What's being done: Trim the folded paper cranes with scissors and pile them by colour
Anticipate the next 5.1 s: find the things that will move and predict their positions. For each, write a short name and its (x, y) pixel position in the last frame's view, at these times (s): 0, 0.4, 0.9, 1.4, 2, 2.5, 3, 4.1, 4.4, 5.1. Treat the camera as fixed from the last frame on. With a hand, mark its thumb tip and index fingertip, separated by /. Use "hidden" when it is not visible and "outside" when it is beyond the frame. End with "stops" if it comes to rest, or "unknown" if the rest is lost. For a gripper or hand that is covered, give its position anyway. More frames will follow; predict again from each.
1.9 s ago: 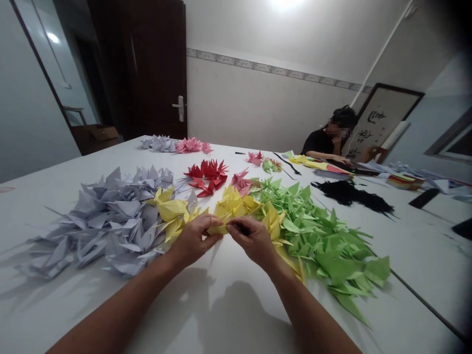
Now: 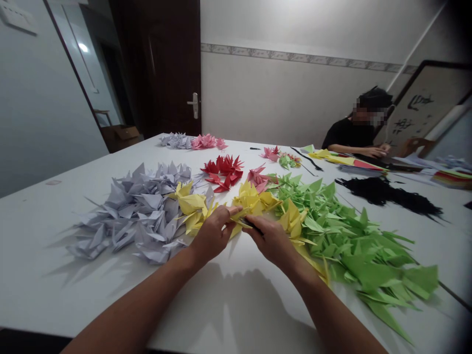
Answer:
yellow paper crane: (237, 217) (238, 218) (237, 218) (230, 209) (232, 210) (231, 211) (190, 180) (175, 198) stops
yellow paper crane: hidden hidden hidden hidden hidden hidden (236, 221) (221, 203) (220, 201) (232, 209)
left hand: (233, 222)/(244, 209) (233, 222)/(243, 209) (233, 223)/(244, 211) (229, 208)/(227, 201) (232, 212)/(230, 206) (231, 210)/(227, 204) (191, 187)/(187, 178) (229, 206)/(227, 205) (224, 204)/(223, 201) (235, 212)/(236, 209)
right hand: (245, 226)/(239, 225) (244, 227)/(239, 226) (244, 227)/(238, 225) (240, 229)/(235, 225) (241, 229)/(236, 228) (244, 226)/(238, 224) (242, 225)/(239, 215) (245, 217)/(244, 215) (240, 223)/(235, 214) (242, 224)/(236, 224)

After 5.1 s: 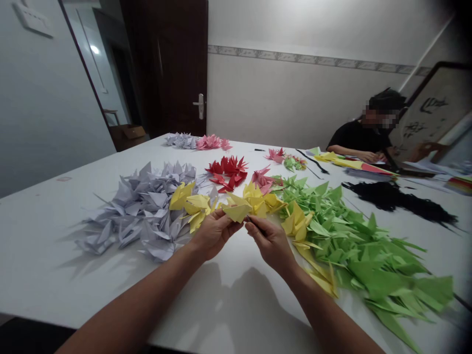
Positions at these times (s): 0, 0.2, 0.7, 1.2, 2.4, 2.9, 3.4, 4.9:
small black scissors: (254, 225) (255, 226) (263, 221) (253, 228) (270, 221) (269, 220) (255, 229) (256, 227)
yellow paper crane: (237, 209) (237, 210) (242, 210) (245, 216) hidden hidden hidden hidden
yellow paper crane: hidden hidden hidden hidden (248, 209) (242, 212) (240, 221) (238, 204)
left hand: (240, 213)/(241, 210) (240, 213)/(241, 211) (239, 216)/(236, 204) (234, 225)/(246, 215) (240, 222)/(242, 204) (231, 221)/(238, 204) (230, 226)/(246, 210) (239, 209)/(236, 212)
right hand: (247, 225)/(240, 224) (248, 224)/(241, 225) (255, 218)/(250, 214) (247, 225)/(251, 238) (260, 216)/(257, 215) (257, 218)/(255, 212) (246, 229)/(242, 224) (246, 227)/(241, 224)

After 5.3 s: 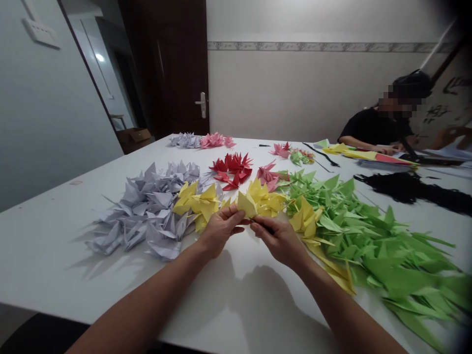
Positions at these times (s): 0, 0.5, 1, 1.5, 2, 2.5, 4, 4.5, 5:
small black scissors: (262, 226) (282, 214) (267, 217) (260, 217) (275, 223) (270, 219) (263, 225) (267, 221) (261, 225)
yellow paper crane: (246, 206) (198, 171) hidden hidden hidden hidden hidden hidden hidden
yellow paper crane: hidden hidden (256, 204) (249, 204) (253, 205) (246, 212) (252, 221) (244, 200) (244, 206)
left hand: (249, 211)/(247, 213) (203, 181)/(201, 177) (203, 186)/(196, 175) (246, 218)/(248, 206) (245, 209)/(243, 203) (245, 207)/(237, 201) (255, 223)/(254, 216) (238, 205)/(236, 203) (242, 208)/(240, 208)
right hand: (252, 225)/(246, 229) (269, 212)/(272, 201) (258, 214)/(258, 204) (253, 216)/(249, 208) (263, 216)/(257, 212) (262, 219)/(260, 215) (256, 220)/(257, 226) (256, 219)/(256, 218) (252, 223)/(250, 223)

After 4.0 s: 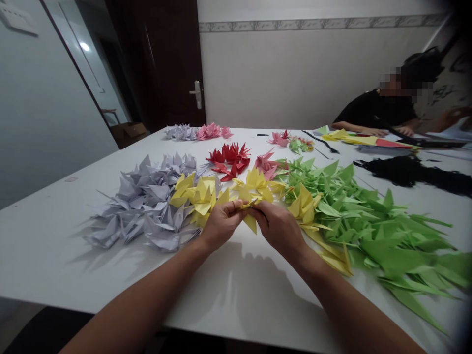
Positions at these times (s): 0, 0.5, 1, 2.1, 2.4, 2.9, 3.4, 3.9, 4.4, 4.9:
small black scissors: (260, 213) (264, 208) (258, 213) (272, 208) (269, 209) (258, 231) (263, 232) (267, 234) (273, 235) (272, 222)
yellow paper crane: (249, 209) (241, 189) (240, 195) hidden hidden hidden hidden hidden hidden hidden
yellow paper crane: hidden hidden hidden (249, 197) (242, 208) (245, 201) (248, 203) (250, 203) (241, 198) (252, 196)
left hand: (252, 211)/(251, 204) (234, 194)/(232, 193) (238, 196)/(236, 197) (246, 208)/(248, 191) (246, 209)/(245, 199) (239, 211)/(245, 196) (243, 213)/(254, 201) (240, 211)/(253, 204) (241, 201)/(238, 191) (251, 212)/(255, 207)
right hand: (253, 208)/(254, 215) (252, 207)/(253, 206) (249, 211)/(247, 212) (257, 206)/(256, 206) (255, 204)/(254, 204) (242, 215)/(246, 223) (246, 212)/(251, 223) (247, 213)/(252, 223) (253, 210)/(251, 217) (251, 207)/(258, 210)

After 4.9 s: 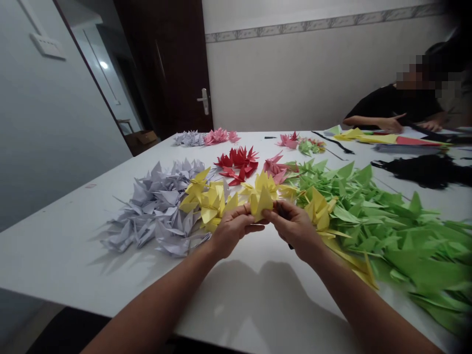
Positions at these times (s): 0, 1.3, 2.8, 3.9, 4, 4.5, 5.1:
small black scissors: (284, 228) (262, 216) (265, 225) (294, 213) (293, 214) (270, 214) (278, 238)
yellow paper crane: (261, 202) (188, 173) hidden hidden hidden hidden hidden
yellow paper crane: hidden (256, 195) (238, 210) (257, 206) (257, 207) (254, 201) (258, 205)
left hand: (261, 218)/(265, 213) (191, 184)/(184, 168) (239, 213)/(235, 184) (258, 212)/(255, 205) (258, 211)/(254, 206) (257, 208)/(250, 199) (258, 210)/(251, 201)
right hand: (261, 213)/(268, 216) (256, 215)/(251, 203) (256, 223)/(254, 218) (275, 208)/(274, 208) (276, 206)/(275, 207) (259, 212)/(259, 222) (261, 208)/(261, 224)

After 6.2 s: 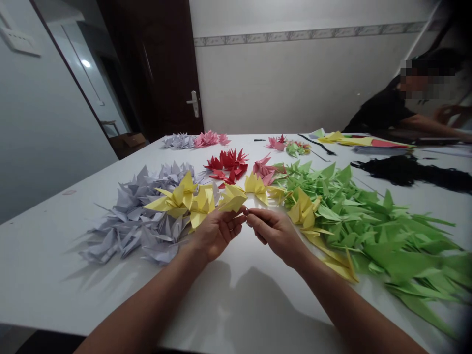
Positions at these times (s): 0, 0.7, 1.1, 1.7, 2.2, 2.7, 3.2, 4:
small black scissors: (257, 219) (256, 219) (263, 220) (243, 206) (280, 226) (275, 216) (262, 222) (266, 220)
yellow paper crane: (233, 200) (238, 200) (205, 186) hidden hidden hidden hidden hidden
yellow paper crane: hidden hidden hidden (234, 201) (260, 206) (241, 213) (241, 210) (245, 209)
left hand: (234, 210)/(238, 206) (239, 209)/(237, 207) (203, 188)/(199, 184) (200, 200)/(212, 196) (241, 218)/(245, 198) (242, 214)/(242, 207) (240, 217)/(246, 211) (242, 216)/(245, 210)
right hand: (246, 216)/(241, 221) (247, 218)/(241, 225) (247, 218)/(249, 214) (236, 208)/(239, 212) (262, 210)/(273, 211) (273, 199)/(262, 202) (253, 221)/(250, 216) (252, 218)/(253, 213)

